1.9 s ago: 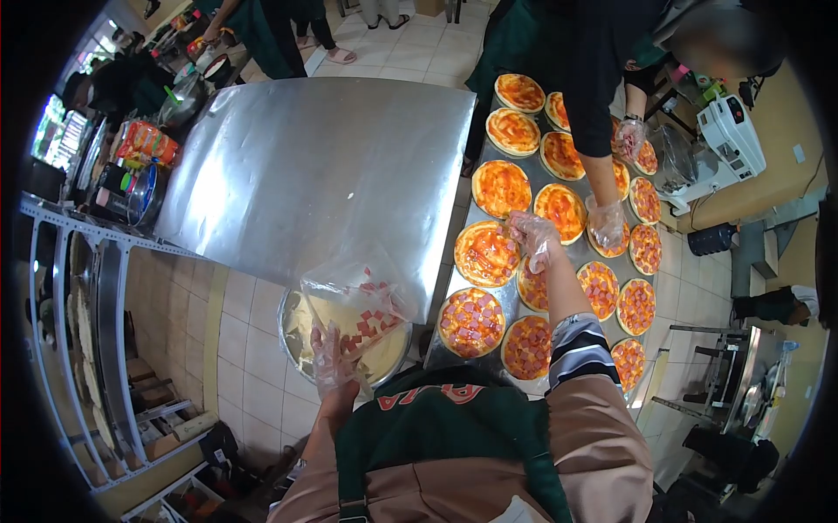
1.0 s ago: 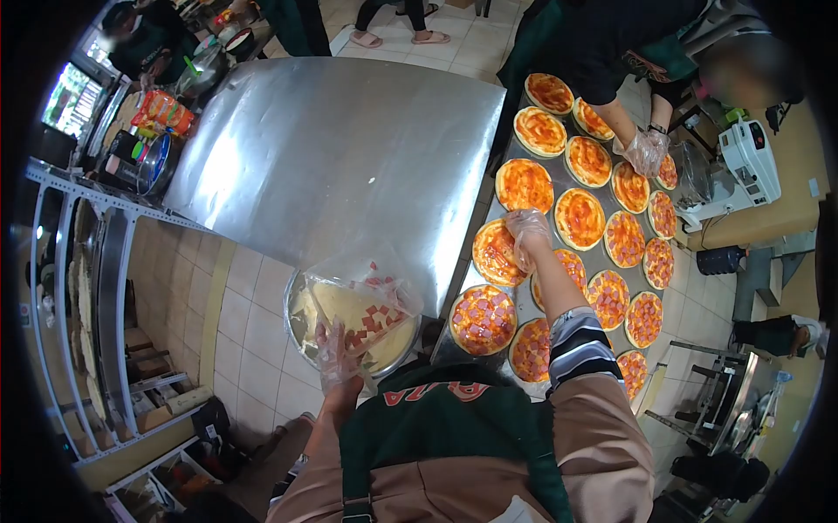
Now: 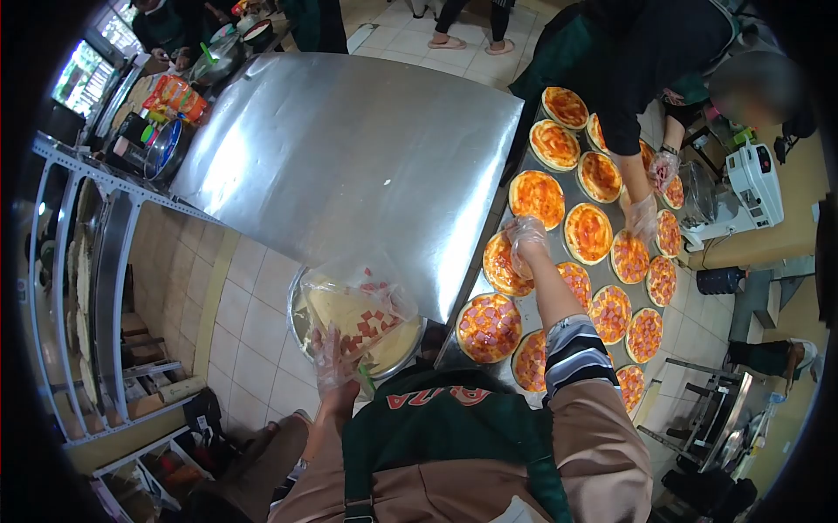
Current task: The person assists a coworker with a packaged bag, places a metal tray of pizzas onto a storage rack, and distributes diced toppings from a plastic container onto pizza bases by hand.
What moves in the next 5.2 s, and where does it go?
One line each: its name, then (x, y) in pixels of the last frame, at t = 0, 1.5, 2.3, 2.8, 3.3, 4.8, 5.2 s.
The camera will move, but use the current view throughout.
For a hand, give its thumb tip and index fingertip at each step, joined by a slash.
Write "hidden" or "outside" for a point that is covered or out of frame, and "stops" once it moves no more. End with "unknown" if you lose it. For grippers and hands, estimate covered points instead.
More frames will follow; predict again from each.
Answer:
clear plastic bag of diced meat: (360, 310) (363, 318) (360, 320) (354, 332) (360, 329) (364, 333) (397, 309)
left hand: (337, 340)/(321, 325) (354, 353)/(327, 329) (357, 360)/(325, 334) (332, 364)/(316, 347) (340, 361)/(320, 342) (354, 373)/(333, 349) (375, 339)/(357, 321)
right hand: (511, 230)/(512, 231) (500, 241)/(503, 235) (503, 264)/(506, 267) (502, 260)/(503, 255) (516, 271)/(511, 267) (508, 280)/(512, 278) (448, 337)/(446, 330)

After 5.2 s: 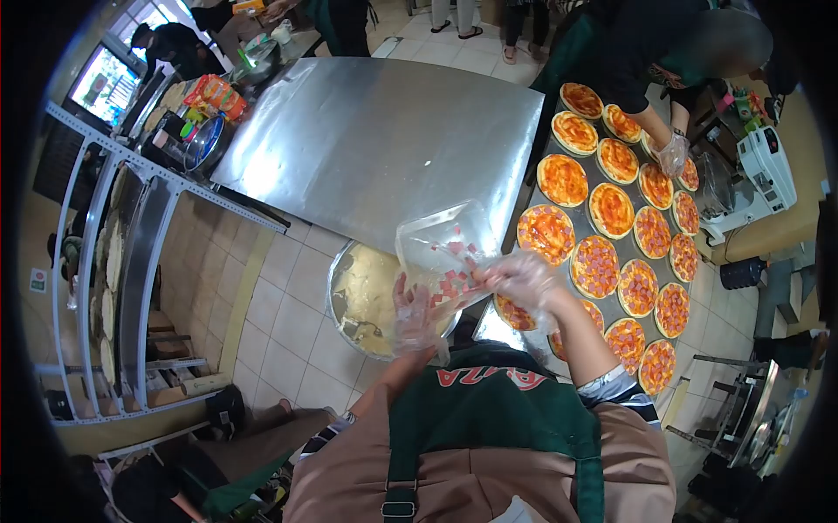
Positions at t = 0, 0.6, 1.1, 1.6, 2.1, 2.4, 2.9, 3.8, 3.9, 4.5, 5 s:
clear plastic bag of diced meat: (443, 259) (453, 268) (441, 265) (406, 267) (395, 270) (394, 271) (392, 272) (473, 248) (475, 251) (480, 252) (489, 261)
left hand: (421, 291)/(402, 278) (438, 305)/(411, 284) (425, 308)/(408, 287) (398, 309)/(372, 289) (391, 316)/(368, 297) (384, 315)/(363, 300) (373, 311)/(356, 303) (464, 296)/(428, 265) (463, 296)/(425, 266) (468, 288)/(439, 264) (467, 288)/(447, 272)
right hand: (492, 279)/(489, 275) (443, 300)/(443, 285) (484, 285)/(479, 281) (561, 258)/(557, 258) (546, 267)/(547, 261) (543, 270)/(540, 261) (558, 241)/(554, 241) (476, 258)/(483, 226) (484, 276)/(487, 256) (484, 286)/(478, 276) (507, 274)/(496, 263)

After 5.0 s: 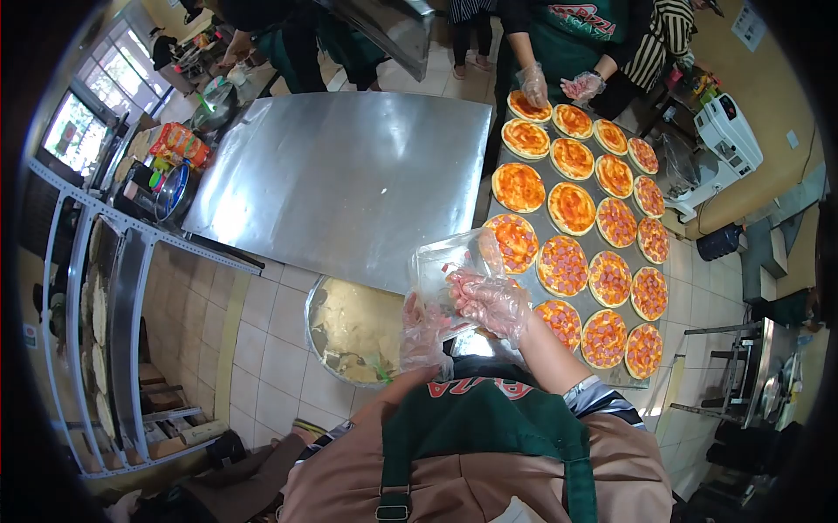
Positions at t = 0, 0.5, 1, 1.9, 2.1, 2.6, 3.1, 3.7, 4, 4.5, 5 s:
clear plastic bag of diced meat: (450, 277) (499, 288) (517, 320) (405, 402) (377, 427) (372, 450) (368, 461) (364, 452) stops
handful of diced pink meat: (461, 290) (508, 296) (542, 299) (550, 265) (546, 264) (523, 248) (501, 245) (503, 237) (503, 233) (500, 239) (503, 232)
left hand: (433, 306)/(413, 294) (467, 314)/(449, 305) (491, 336)/(475, 330) (393, 433)/(402, 424) (379, 452)/(384, 439) (371, 477)/(375, 462) (369, 482)/(373, 469) (365, 474)/(372, 460) stops
right hand: (468, 288)/(457, 279) (522, 286)/(502, 282) (540, 309)/(532, 297) (550, 259)/(542, 248) (547, 255)/(540, 247) (520, 248)/(522, 250) (496, 245)/(497, 248) (496, 237)/(498, 237) (497, 233)/(495, 230) (501, 243)/(497, 242) (498, 234)/(497, 236)

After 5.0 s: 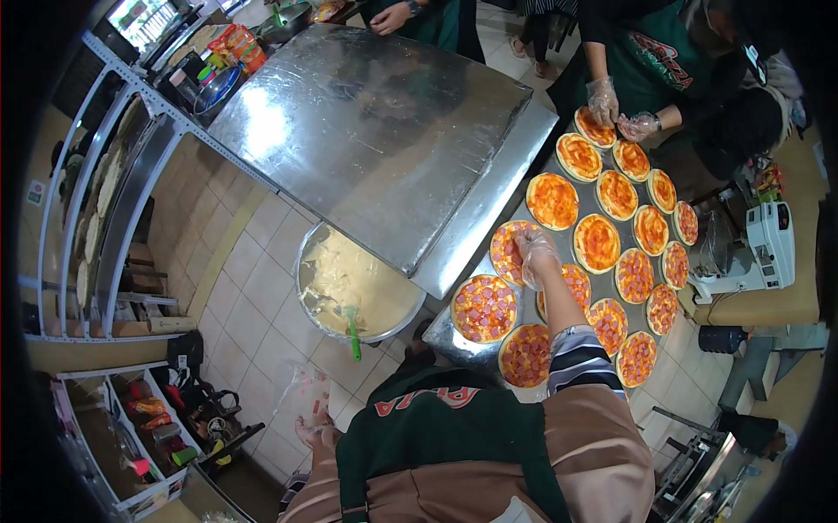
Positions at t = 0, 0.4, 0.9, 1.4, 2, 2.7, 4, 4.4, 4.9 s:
clear plastic bag of diced meat: (305, 394) (305, 395) (307, 390) (305, 393) (302, 398) (299, 382) (298, 379) (300, 367) (296, 369)
handful of diced pink meat: (521, 239) (521, 235) (539, 253) (540, 241) (531, 234) (547, 252) (549, 257) (550, 276) (534, 268)
right hand: (515, 239)/(513, 241) (519, 232)/(522, 237) (546, 247)/(541, 238) (535, 238)/(535, 237) (528, 232)/(529, 232) (543, 249)/(542, 246) (544, 255)/(547, 252) (548, 270)/(549, 264) (533, 268)/(532, 270)

